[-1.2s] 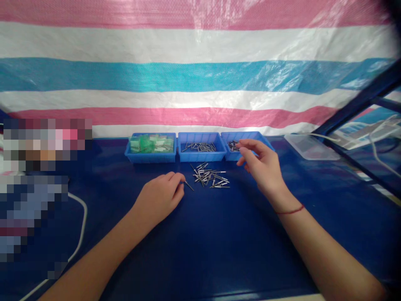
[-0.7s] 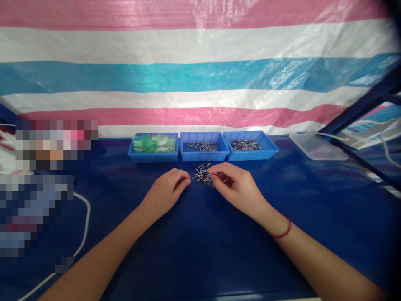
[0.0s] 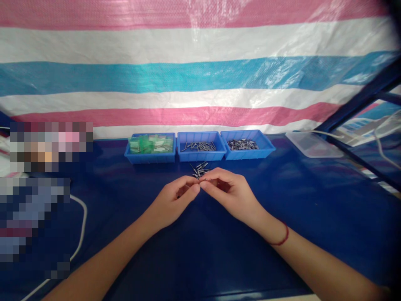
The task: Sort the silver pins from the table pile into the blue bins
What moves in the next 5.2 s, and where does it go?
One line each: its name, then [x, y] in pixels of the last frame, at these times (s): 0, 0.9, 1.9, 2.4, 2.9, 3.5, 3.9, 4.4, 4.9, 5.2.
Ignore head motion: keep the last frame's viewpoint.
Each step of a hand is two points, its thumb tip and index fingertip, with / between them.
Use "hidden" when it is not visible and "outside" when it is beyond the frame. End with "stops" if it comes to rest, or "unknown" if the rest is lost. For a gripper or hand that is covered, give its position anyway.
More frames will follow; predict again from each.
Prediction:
silver pin: [199, 181] [213, 153] hidden hidden hidden hidden hidden hidden hidden hidden
silver pin: hidden hidden [216, 172] [200, 179] [200, 185] [201, 181] [233, 149] hidden hidden hidden
silver pin: hidden hidden hidden hidden hidden hidden hidden [220, 177] [211, 179] [202, 186]
left hand: [199, 186]/[202, 188] [193, 181]/[193, 173] [196, 187]/[198, 181] [195, 185]/[194, 179] [196, 187]/[196, 187] [195, 186]/[195, 185] [196, 186]/[197, 176] [197, 189]/[200, 182] stops
right hand: [202, 185]/[201, 185] [218, 163]/[214, 166] [222, 172]/[218, 175] [206, 181]/[205, 182] [200, 190]/[197, 192] [204, 185]/[205, 181] [238, 149]/[239, 151] [221, 176]/[217, 174] [218, 180]/[215, 182] [202, 189]/[202, 190]

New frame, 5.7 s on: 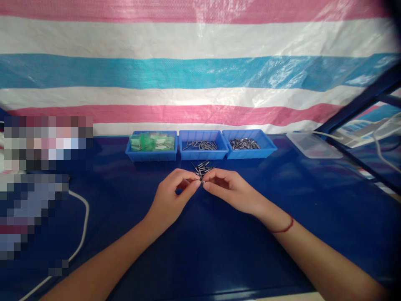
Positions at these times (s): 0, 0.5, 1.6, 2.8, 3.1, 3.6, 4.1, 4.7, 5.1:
silver pin: hidden hidden [246, 201] [205, 188] [205, 180] [214, 166] hidden hidden hidden
silver pin: hidden hidden hidden hidden hidden [229, 190] [229, 190] [219, 190] [205, 181]
left hand: [197, 184]/[197, 183] [197, 183]/[197, 182] [203, 193]/[207, 194] [200, 188]/[201, 188] [197, 185]/[197, 184] [201, 188]/[202, 179] [216, 211]/[229, 196] [204, 195]/[213, 189] [198, 180]/[203, 180]
right hand: [204, 186]/[203, 187] [209, 182]/[210, 182] [241, 196]/[250, 195] [207, 195]/[204, 193] [209, 184]/[208, 184] [223, 169]/[224, 170] [245, 148]/[249, 135] [231, 162]/[226, 153] [205, 187]/[202, 184]

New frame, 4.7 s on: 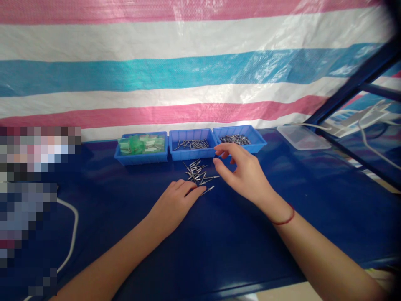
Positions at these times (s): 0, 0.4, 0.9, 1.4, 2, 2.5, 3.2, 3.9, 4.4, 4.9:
silver pin: [208, 190] [193, 182] [193, 179] [192, 183] [197, 161] hidden hidden hidden hidden hidden
silver pin: hidden hidden [209, 204] [209, 204] [209, 204] [211, 208] [192, 185] [191, 184] [194, 180] [201, 175]
left hand: [195, 196]/[204, 189] [188, 181]/[193, 181] [192, 182]/[192, 181] [196, 188]/[195, 184] [196, 190]/[194, 176] [205, 202]/[205, 205] [190, 186]/[189, 179] [190, 186]/[187, 176] [186, 185]/[185, 175] [194, 188]/[189, 169]
right hand: [219, 161]/[214, 152] [196, 188]/[192, 185] [198, 183]/[192, 180] [199, 185]/[191, 184] [206, 168]/[204, 175] [231, 143]/[227, 147] [195, 193]/[192, 194] [195, 190]/[193, 193] [199, 183]/[194, 180] [209, 174]/[208, 178]

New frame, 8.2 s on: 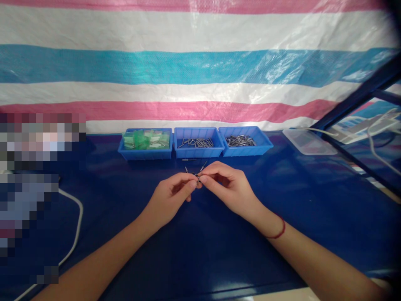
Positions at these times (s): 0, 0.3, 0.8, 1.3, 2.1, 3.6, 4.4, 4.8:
silver pin: [198, 178] [200, 181] [196, 181] [239, 135] hidden hidden hidden hidden
silver pin: hidden hidden hidden hidden [166, 197] [196, 183] hidden hidden
left hand: [196, 184]/[199, 186] [199, 188]/[201, 186] [193, 185]/[191, 182] [186, 182]/[188, 181] [162, 197]/[162, 202] [194, 187]/[193, 185] [191, 184]/[193, 177] [189, 183]/[190, 182]
right hand: [202, 179]/[201, 181] [202, 182]/[203, 184] [205, 183]/[201, 184] [231, 147]/[229, 150] [215, 163]/[211, 169] [205, 185]/[201, 188] [244, 141]/[243, 144] [219, 157]/[218, 162]

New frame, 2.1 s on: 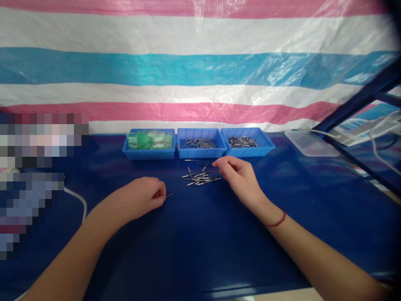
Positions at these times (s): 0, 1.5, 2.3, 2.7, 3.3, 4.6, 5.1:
silver pin: [169, 196] [199, 182] hidden hidden hidden hidden hidden
left hand: [165, 196]/[166, 201] [197, 186]/[196, 184] [194, 184]/[196, 176] [192, 182]/[193, 182] [189, 183]/[191, 181] [197, 184]/[196, 182] [190, 179]/[193, 175]
right hand: [218, 162]/[213, 169] [209, 184]/[204, 187] [246, 141]/[245, 145] [222, 157]/[220, 162] [211, 168]/[210, 173] [204, 183]/[198, 182] [249, 137]/[242, 141]

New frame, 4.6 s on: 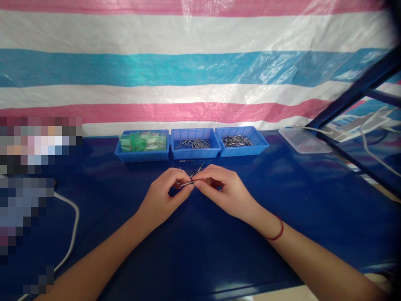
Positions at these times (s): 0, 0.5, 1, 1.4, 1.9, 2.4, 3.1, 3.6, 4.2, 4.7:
silver pin: hidden [190, 178] [188, 180] [185, 187] [188, 185] [190, 182] [193, 181] [197, 181] hidden hidden
left hand: [191, 186]/[190, 184] [184, 181]/[187, 177] [184, 184]/[185, 183] [180, 182]/[183, 180] [183, 181]/[188, 173] [191, 186]/[190, 179] [188, 185]/[191, 182] [187, 182]/[190, 181] [184, 183]/[191, 181] [179, 187]/[182, 183]
right hand: [197, 185]/[192, 184] [241, 138]/[236, 141] [213, 161]/[208, 168] [207, 168]/[203, 175] [196, 185]/[189, 185] [193, 188]/[189, 188] [196, 188]/[195, 189] [200, 184]/[202, 184] [245, 135]/[239, 143] [228, 150]/[224, 151]

